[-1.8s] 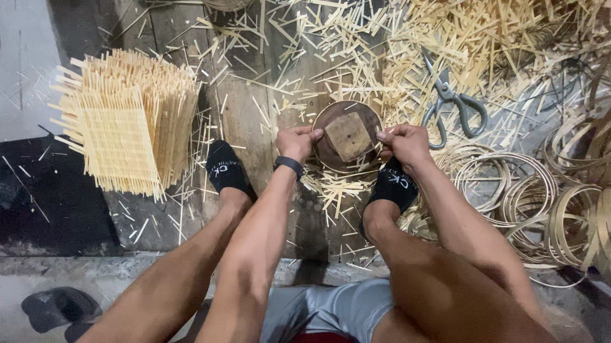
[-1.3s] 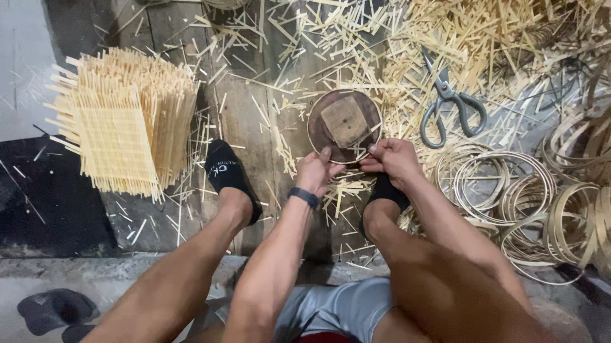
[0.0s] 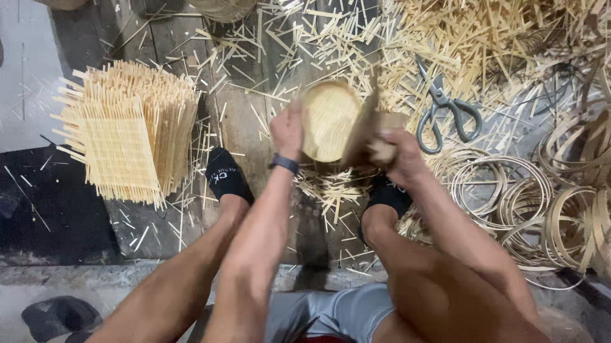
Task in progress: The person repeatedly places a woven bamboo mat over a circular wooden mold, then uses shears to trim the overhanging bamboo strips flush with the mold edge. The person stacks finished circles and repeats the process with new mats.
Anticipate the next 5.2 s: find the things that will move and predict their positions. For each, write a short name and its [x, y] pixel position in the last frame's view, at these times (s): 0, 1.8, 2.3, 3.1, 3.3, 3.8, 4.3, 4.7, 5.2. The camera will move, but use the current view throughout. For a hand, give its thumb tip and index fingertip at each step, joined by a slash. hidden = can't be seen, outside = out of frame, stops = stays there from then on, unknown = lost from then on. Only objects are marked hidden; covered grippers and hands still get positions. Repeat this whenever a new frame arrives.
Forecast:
round wooden mold: [370, 131] [443, 116] [338, 121] [318, 129] hidden hidden hidden hidden hidden
square woven bamboo mat: [116, 152] [116, 152] [116, 152] [221, 109] [324, 133] [326, 129] [335, 133] stops
bunch of bamboo rings: hidden hidden hidden hidden hidden hidden hidden outside [539, 137]
right hand: [382, 132]/[378, 124] [430, 117]/[473, 99] [362, 118]/[358, 115] [392, 110]/[371, 119] [367, 130]/[363, 126] [363, 136]/[366, 125] [425, 125]/[441, 111] [600, 181]/outside [498, 171]/[497, 161]

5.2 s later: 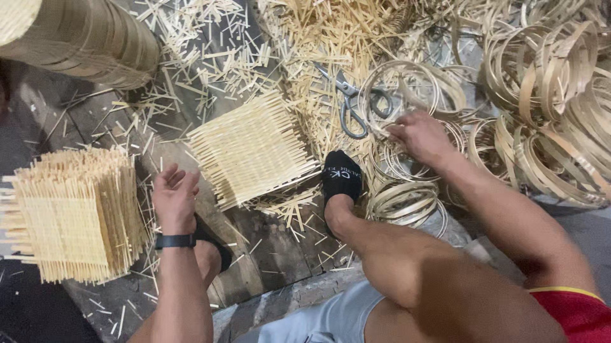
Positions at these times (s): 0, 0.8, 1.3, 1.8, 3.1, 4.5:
bamboo ring: [432, 91] [305, 155] [294, 225] [275, 188] [239, 176] [258, 143]
bunch of bamboo rings: [401, 97] [411, 92] [417, 88] stops
left hand: [193, 174]/[174, 166] [238, 135]/[258, 124] [193, 143]/[254, 190] [186, 143]/[237, 151] [185, 143]/[199, 163] [227, 153]/[220, 150]
right hand: [394, 135]/[390, 128] [345, 136]/[337, 132] [254, 194]/[243, 187] [239, 143]/[241, 134] [262, 132]/[272, 146] [282, 122]/[284, 116]

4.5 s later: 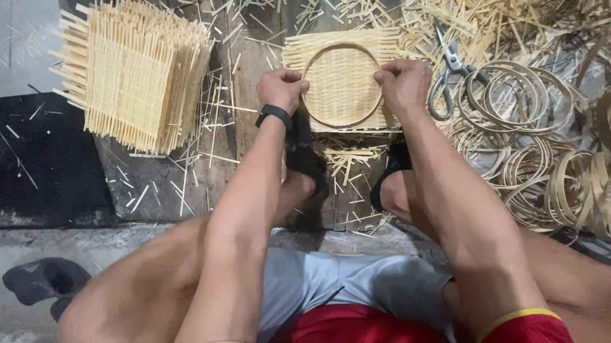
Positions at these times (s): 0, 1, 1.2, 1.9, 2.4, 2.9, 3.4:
square woven bamboo mat: [342, 81] [339, 53] [345, 43] [350, 30] [341, 28] [347, 34] [341, 45]
bamboo ring: [342, 86] [347, 82] [351, 77] [346, 80] [344, 79] stops
left hand: [305, 84]/[299, 77] [338, 44]/[338, 36] [341, 38]/[341, 34] [337, 36]/[338, 38] [337, 38]/[335, 45] [339, 46]/[336, 29] [342, 77]/[342, 67]
right hand: [380, 74]/[385, 68] [330, 118]/[333, 71] [328, 106]/[327, 80] [332, 97]/[330, 68] [351, 39]/[349, 39] [360, 41]/[363, 40] [356, 41]/[359, 41]

